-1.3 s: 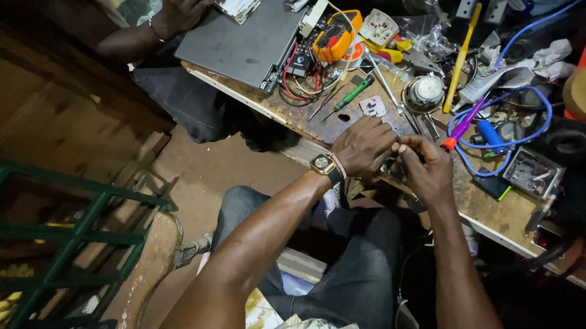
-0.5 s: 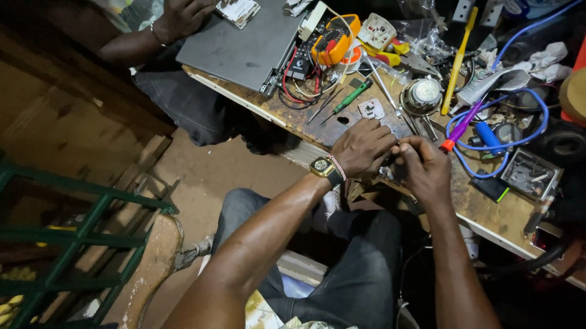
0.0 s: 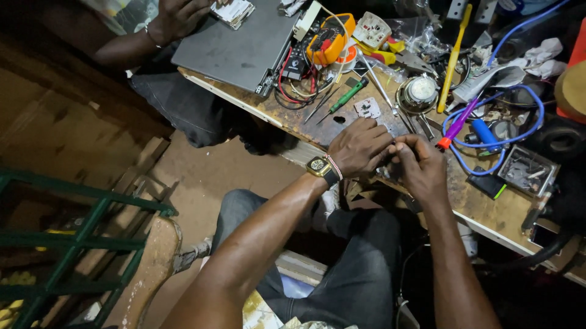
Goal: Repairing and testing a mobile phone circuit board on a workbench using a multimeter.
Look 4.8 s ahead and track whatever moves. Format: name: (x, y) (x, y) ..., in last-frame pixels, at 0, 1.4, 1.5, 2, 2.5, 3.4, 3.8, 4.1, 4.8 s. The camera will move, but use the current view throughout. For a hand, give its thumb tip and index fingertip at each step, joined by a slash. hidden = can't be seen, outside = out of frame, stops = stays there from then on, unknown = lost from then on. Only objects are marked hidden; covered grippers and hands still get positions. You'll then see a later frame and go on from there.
left hand: (392, 148)/(385, 145) (392, 150)/(379, 151) (391, 149)/(382, 150) (392, 147)/(382, 148) (395, 149)/(382, 147) (397, 143)/(393, 141) (396, 143)/(395, 142) (395, 144)/(393, 144) (393, 139)/(395, 138)

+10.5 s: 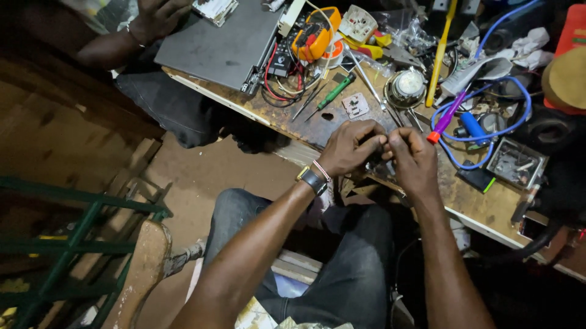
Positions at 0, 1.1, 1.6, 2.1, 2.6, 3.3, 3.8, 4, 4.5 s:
right hand: (392, 135)/(387, 139) (389, 138)/(383, 143) (387, 138)/(381, 143) (390, 139)/(385, 147) (400, 135)/(392, 137) (400, 133)/(391, 132) (396, 137)/(393, 130) (397, 135)/(396, 130) (392, 137)/(389, 135)

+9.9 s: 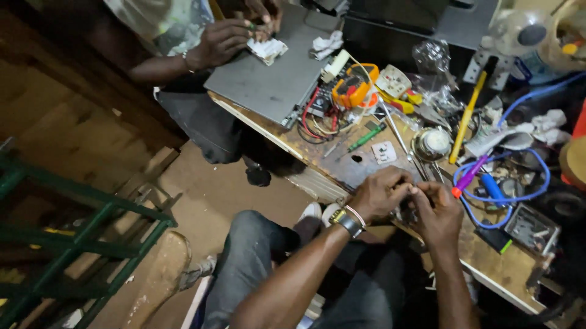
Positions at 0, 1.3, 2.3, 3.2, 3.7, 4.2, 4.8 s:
tiny dark electronic component: (411, 186) (429, 200) (429, 194) (415, 188) stops
right hand: (418, 190)/(419, 187) (433, 210)/(421, 214) (439, 201)/(435, 197) (425, 189)/(421, 186) (419, 190)/(422, 186) (418, 190)/(419, 185) (423, 185)/(420, 181)

